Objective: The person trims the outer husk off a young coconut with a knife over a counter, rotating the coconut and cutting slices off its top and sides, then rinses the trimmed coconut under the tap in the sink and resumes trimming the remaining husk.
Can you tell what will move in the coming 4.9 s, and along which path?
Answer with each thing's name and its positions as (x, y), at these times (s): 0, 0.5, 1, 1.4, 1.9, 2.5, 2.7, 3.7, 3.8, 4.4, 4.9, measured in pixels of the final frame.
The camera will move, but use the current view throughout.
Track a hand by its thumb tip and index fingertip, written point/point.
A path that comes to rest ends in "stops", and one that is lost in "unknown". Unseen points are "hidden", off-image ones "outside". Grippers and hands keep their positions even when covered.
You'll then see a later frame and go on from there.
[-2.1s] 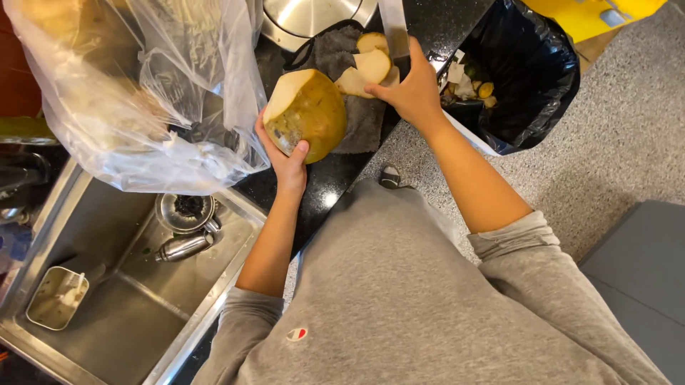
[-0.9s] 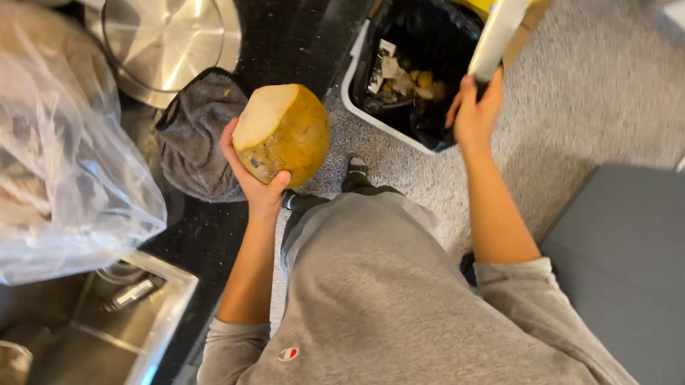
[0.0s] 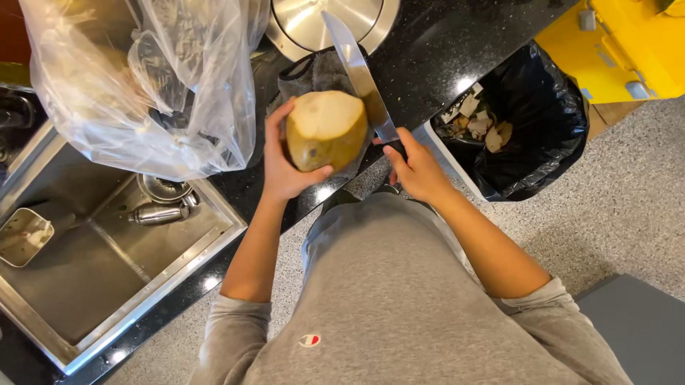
young yellow-green coconut: (325, 130) (307, 108) (311, 114) (309, 111) (310, 113) (309, 111) (310, 112) (312, 109) (306, 110) (313, 119) (318, 105)
large knife with black handle: (363, 81) (360, 84) (319, 70) (314, 69) (324, 55) (334, 97) (329, 93) (337, 90) (330, 90) (355, 108) (338, 81)
left hand: (336, 168)/(294, 107) (326, 136)/(293, 93) (332, 130)/(304, 105) (333, 128)/(304, 104) (331, 128)/(304, 104) (333, 126)/(304, 104) (334, 125)/(306, 103) (324, 116)/(294, 92) (324, 111)/(294, 87) (309, 129)/(292, 97) (338, 119)/(314, 94)
right hand: (385, 149)/(380, 140) (377, 145)/(386, 132) (358, 138)/(371, 129) (356, 137)/(366, 130) (357, 132)/(368, 122) (371, 152)/(379, 143) (363, 144)/(369, 137) (367, 136)/(368, 119) (361, 126)/(366, 114) (384, 169)/(395, 155) (362, 143)/(376, 135)

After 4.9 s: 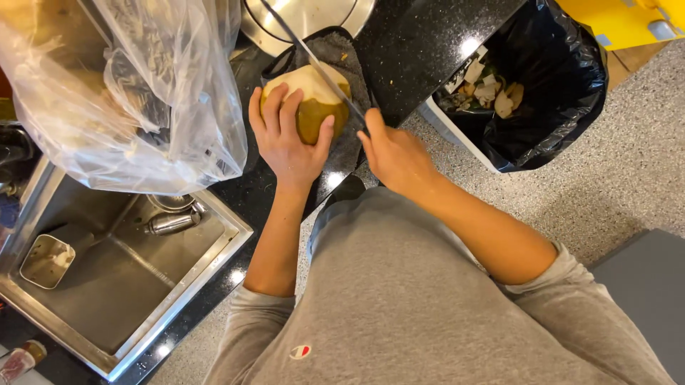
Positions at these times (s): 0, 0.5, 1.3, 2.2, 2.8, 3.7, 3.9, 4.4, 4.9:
young yellow-green coconut: (306, 103) (307, 96) (314, 93) (307, 73) (303, 81) (303, 81) (312, 105) (303, 94) (288, 82)
large knife with black handle: (324, 73) (337, 79) (342, 74) (355, 88) (333, 57) (337, 54) (356, 86) (328, 60) (329, 68)
large piece of coconut husk: hidden hidden hidden (329, 48) (329, 48) (343, 57) (350, 58) stops
left hand: (329, 114)/(299, 91) (335, 110)/(305, 90) (342, 105)/(315, 85) (335, 113)/(270, 44) (335, 112)/(280, 40) (334, 127)/(283, 58) (333, 144)/(305, 92) (333, 127)/(286, 72) (321, 121)/(288, 73)
right hand: (359, 135)/(372, 125) (370, 139)/(381, 128) (372, 128)/(384, 116) (381, 143)/(394, 134) (361, 111)/(372, 98) (366, 120)/(379, 107) (384, 145)/(397, 132) (355, 131)/(367, 118) (361, 137)/(374, 126)

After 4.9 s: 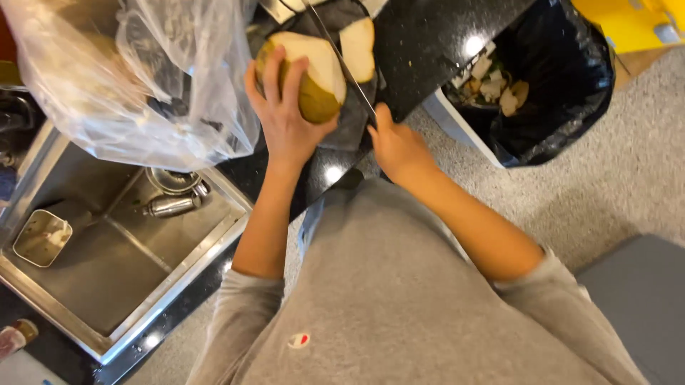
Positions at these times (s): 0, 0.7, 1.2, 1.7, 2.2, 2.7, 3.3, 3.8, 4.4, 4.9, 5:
young yellow-green coconut: (303, 76) (318, 74) (317, 76) (320, 87) (319, 91) (329, 85) (322, 79) (321, 77) (331, 84) (330, 81) (342, 94)
large knife with black handle: (344, 64) (354, 78) (346, 74) (346, 66) (360, 67) (344, 51) (350, 64) (357, 80) (355, 68) (358, 69) (372, 96)
left hand: (332, 116)/(304, 67) (337, 110)/(286, 38) (337, 108)/(283, 38) (335, 126)/(279, 56) (329, 132)/(279, 58) (358, 115)/(304, 62) (357, 107)/(301, 56) (352, 105)/(300, 56) (353, 99)/(306, 48) (347, 101)/(309, 48) (347, 100)/(311, 46)
right hand: (372, 134)/(385, 124) (379, 141)/(390, 131) (368, 126)/(378, 114) (377, 131)/(390, 125) (388, 146)/(402, 137) (367, 119)/(380, 107) (370, 121)/(385, 111) (384, 148)/(398, 133) (378, 122)/(388, 115) (388, 142)/(401, 129) (387, 143)/(399, 127)

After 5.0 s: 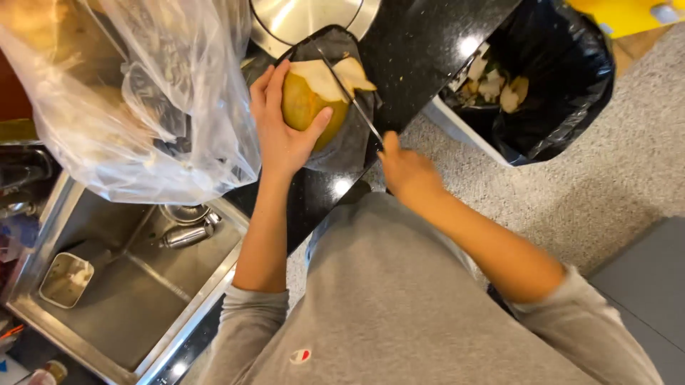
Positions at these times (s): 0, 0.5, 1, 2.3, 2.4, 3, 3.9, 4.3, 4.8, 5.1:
young yellow-green coconut: (314, 102) (283, 141) (256, 165) (259, 147) (259, 147) (259, 147) (264, 201) (279, 161) (134, 307) (129, 347)
large knife with black handle: (352, 99) (363, 74) (402, 38) outside outside outside (329, 54) (328, 39) stops
large piece of coconut husk: (354, 75) (354, 75) (354, 75) (379, 6) (393, 1) (565, 46) hidden hidden hidden hidden
thin sliver of coconut husk: (334, 84) (334, 84) hidden (401, 65) (401, 57) (532, 55) hidden hidden hidden hidden
left hand: (324, 107)/(280, 59) (302, 178)/(249, 137) (306, 186)/(218, 164) (404, 74)/(392, 64) (398, 70)/(391, 63) (529, 56)/outside (295, 211)/(244, 214) (276, 178)/(266, 160) (156, 304)/(143, 279) (150, 346)/(157, 333)
right hand: (373, 144)/(383, 127) (377, 135)/(392, 121) (374, 113)/(384, 95) (376, 30)/outside (390, 27)/outside (566, 38)/(616, 20) (357, 129)/(348, 110) (303, 158)/(302, 125) (153, 302)/(145, 266) (96, 283)/(79, 268)

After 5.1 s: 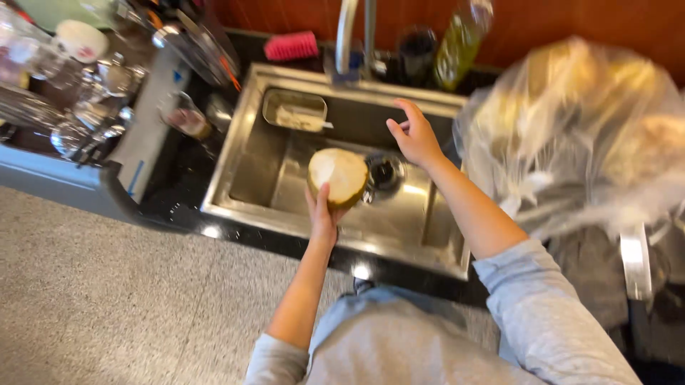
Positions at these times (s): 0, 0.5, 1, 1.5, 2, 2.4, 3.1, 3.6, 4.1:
young yellow-green coconut: (337, 178) (341, 150) (381, 98) (320, 108) (349, 113) (340, 109) (337, 95) (350, 93) (342, 106)
chrome tap handle: (378, 66) (383, 56) (382, 35) (382, 35) (382, 35) (382, 35) (382, 35) hidden hidden
left hand: (324, 188)/(315, 179) (327, 159)/(317, 152) (375, 83)/(371, 72) (299, 105)/(309, 105) (352, 89)/(357, 90) (325, 94)/(350, 101) (315, 80)/(326, 68) (346, 79)/(346, 64) (340, 84)/(343, 82)
right hand: (390, 123)/(395, 101) (375, 92)/(380, 67) (415, 96)/(380, 92) (335, 83)/(327, 86) (380, 110)/(361, 106) (340, 118)/(355, 87) (364, 79)/(351, 73) (361, 99)/(374, 72) (354, 112)/(366, 98)

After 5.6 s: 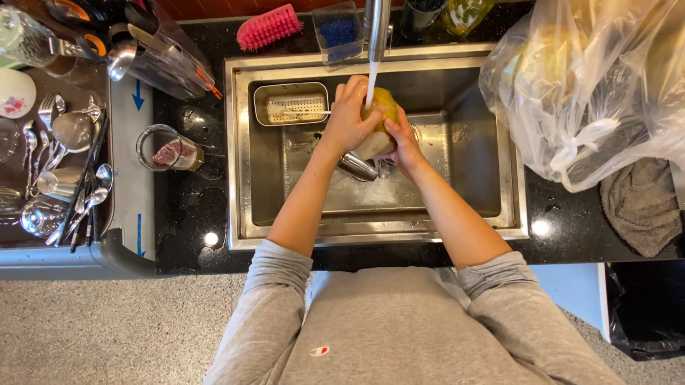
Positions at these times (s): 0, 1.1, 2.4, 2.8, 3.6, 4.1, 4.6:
young yellow-green coconut: (375, 122) (373, 119) (366, 99) (361, 98) (365, 109) (351, 109) (358, 98)
left hand: (380, 110)/(376, 90) (376, 112)/(369, 91) (358, 84)/(340, 82) (355, 82)/(335, 83) (356, 94)/(345, 95) (339, 98)/(332, 97) (350, 98)/(339, 82)
right hand: (388, 119)/(388, 101) (392, 114)/(384, 100) (384, 95)/(375, 69) (376, 95)/(373, 70) (377, 102)/(380, 81) (365, 102)/(362, 77) (374, 86)/(373, 67)

